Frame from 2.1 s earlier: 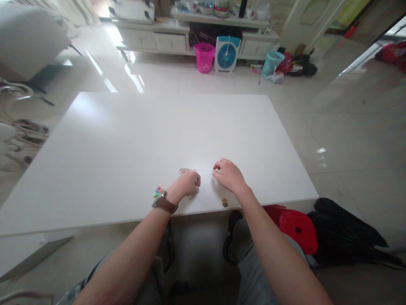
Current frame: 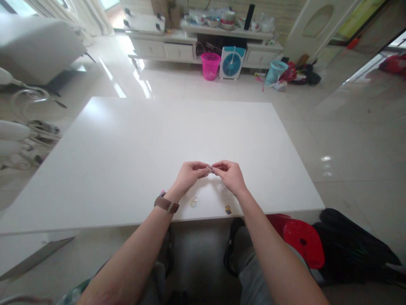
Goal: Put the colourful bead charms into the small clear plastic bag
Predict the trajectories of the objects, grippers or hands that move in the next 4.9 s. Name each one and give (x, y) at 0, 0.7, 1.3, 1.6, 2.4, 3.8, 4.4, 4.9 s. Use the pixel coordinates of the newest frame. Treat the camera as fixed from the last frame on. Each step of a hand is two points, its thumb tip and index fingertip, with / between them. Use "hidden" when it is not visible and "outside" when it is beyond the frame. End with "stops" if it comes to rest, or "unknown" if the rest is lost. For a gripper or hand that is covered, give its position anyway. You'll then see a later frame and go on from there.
bunch of small silver rings: (210, 169) (209, 170) (208, 169) (203, 162) (203, 162) (207, 167) stops
small silver ring: hidden (197, 195) (197, 195) (197, 195) (206, 178) (211, 168) (207, 168) hidden
left hand: (213, 169)/(211, 168) (212, 170)/(212, 167) (211, 167)/(208, 166) (205, 162)/(202, 161) (205, 162)/(201, 161) (210, 166)/(207, 165) (212, 167)/(209, 166) (209, 164)/(204, 166)
right hand: (211, 169)/(212, 168) (210, 170)/(211, 169) (213, 168)/(213, 167) (206, 187)/(203, 188) (207, 176)/(208, 178) (212, 166)/(215, 166) (208, 167)/(210, 167) (211, 166)/(214, 165)

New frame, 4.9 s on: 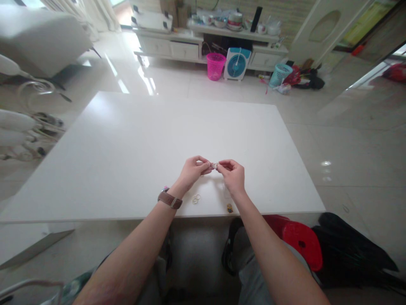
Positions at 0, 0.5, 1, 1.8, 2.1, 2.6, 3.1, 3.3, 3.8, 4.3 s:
bunch of small silver rings: (213, 166) (211, 167) (215, 166) (214, 165) (213, 166) (213, 167) (216, 169) (217, 170) (228, 173) (225, 177)
left hand: (214, 162)/(208, 164) (216, 166)/(211, 166) (216, 164)/(214, 164) (217, 164)/(214, 164) (217, 165)/(215, 163) (217, 165)/(214, 164) (218, 170)/(217, 168) (217, 171)/(217, 169) (215, 171)/(215, 168) (214, 170)/(212, 167)
right hand: (216, 164)/(218, 164) (213, 165)/(216, 164) (216, 164)/(217, 165) (214, 166)/(213, 164) (215, 165)/(214, 164) (214, 166)/(213, 165) (216, 168)/(215, 167) (217, 168)/(216, 168) (229, 171)/(228, 170) (229, 177)/(224, 177)

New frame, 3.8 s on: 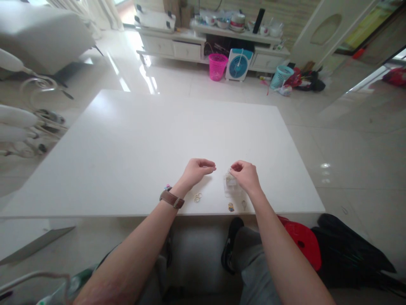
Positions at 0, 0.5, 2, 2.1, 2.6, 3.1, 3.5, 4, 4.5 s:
small gold rings: (198, 197) (198, 197) hidden hidden hidden hidden hidden (216, 172) (216, 162)
left hand: (217, 169)/(216, 167) (216, 169)/(214, 166) (195, 199)/(197, 197) (194, 200)/(197, 197) (193, 199)/(196, 198) (194, 201)/(196, 199) (195, 205)/(196, 199) (216, 174)/(215, 171) (215, 163)/(212, 162)
right hand: (231, 170)/(230, 169) (230, 176)/(226, 176) (227, 176)/(223, 177) (227, 176)/(223, 178) (224, 174)/(221, 175) (223, 176)/(221, 178) (223, 174)/(221, 176) (220, 170)/(217, 173) (214, 165)/(218, 163)

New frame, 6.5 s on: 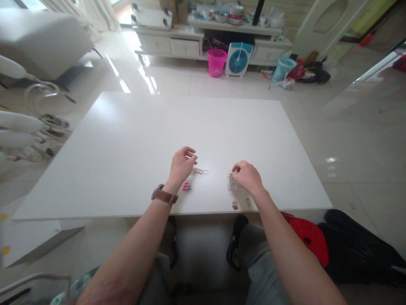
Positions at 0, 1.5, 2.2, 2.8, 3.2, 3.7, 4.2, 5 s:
bunch of gold and copper rings: (199, 171) (203, 172) (205, 176) (205, 174) (206, 177) (207, 176) (203, 168) (205, 167)
left hand: (196, 157)/(196, 154) (198, 175)/(202, 172) (199, 173)/(202, 176) (200, 175)/(205, 171) (199, 176)/(203, 177) (203, 174)/(206, 173) (201, 170)/(204, 168) (204, 169)/(207, 168)
right hand: (236, 174)/(233, 174) (229, 171)/(227, 172) (228, 171)/(226, 173) (227, 171)/(225, 174) (222, 174)/(221, 176) (215, 184)/(209, 181) stops

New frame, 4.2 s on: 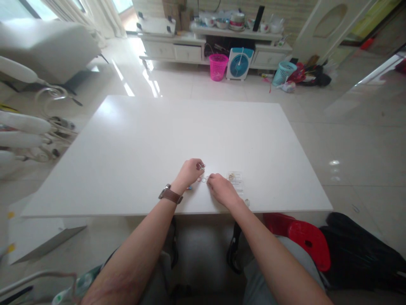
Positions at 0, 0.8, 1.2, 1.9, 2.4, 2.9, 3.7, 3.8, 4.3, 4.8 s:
bunch of gold and copper rings: (203, 169) (205, 168) (206, 167) (208, 168) (212, 170) (212, 167) (213, 166) (213, 166) (208, 158) (208, 160)
left hand: (202, 171)/(204, 169) (204, 170)/(207, 169) (206, 169)/(207, 169) (208, 168)/(208, 169) (213, 170)/(215, 170) (213, 168)/(213, 168) (214, 167)/(216, 163) (214, 166)/(216, 163) (210, 159)/(209, 159) (210, 159)/(206, 160)
right hand: (213, 184)/(209, 187) (213, 184)/(209, 185) (214, 185)/(212, 187) (215, 173)/(214, 172) (212, 167)/(216, 165) (212, 168)/(214, 167) (215, 165)/(212, 167) (214, 166)/(211, 167) (217, 190)/(216, 191) (209, 184)/(209, 186)

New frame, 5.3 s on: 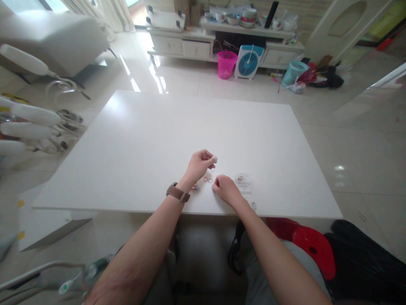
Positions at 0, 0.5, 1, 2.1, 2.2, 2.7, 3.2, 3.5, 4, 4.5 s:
bunch of gold and copper rings: (214, 159) (217, 161) (216, 161) (221, 168) (221, 168) (214, 157) (216, 161) (215, 158) (210, 156) (207, 155)
left hand: (217, 159)/(214, 160) (218, 160)/(215, 162) (218, 161)/(216, 162) (225, 169)/(226, 167) (225, 168)/(224, 168) (216, 157)/(213, 158) (218, 160)/(214, 160) (217, 158)/(213, 159) (212, 156)/(207, 157) (209, 154)/(205, 155)
right hand: (216, 186)/(216, 188) (215, 186)/(216, 187) (216, 189)/(216, 188) (222, 167)/(225, 169) (223, 167)/(225, 168) (213, 185)/(208, 183) (215, 184)/(213, 184) (210, 177)/(208, 178) (208, 178)/(207, 178) (214, 174)/(212, 176)

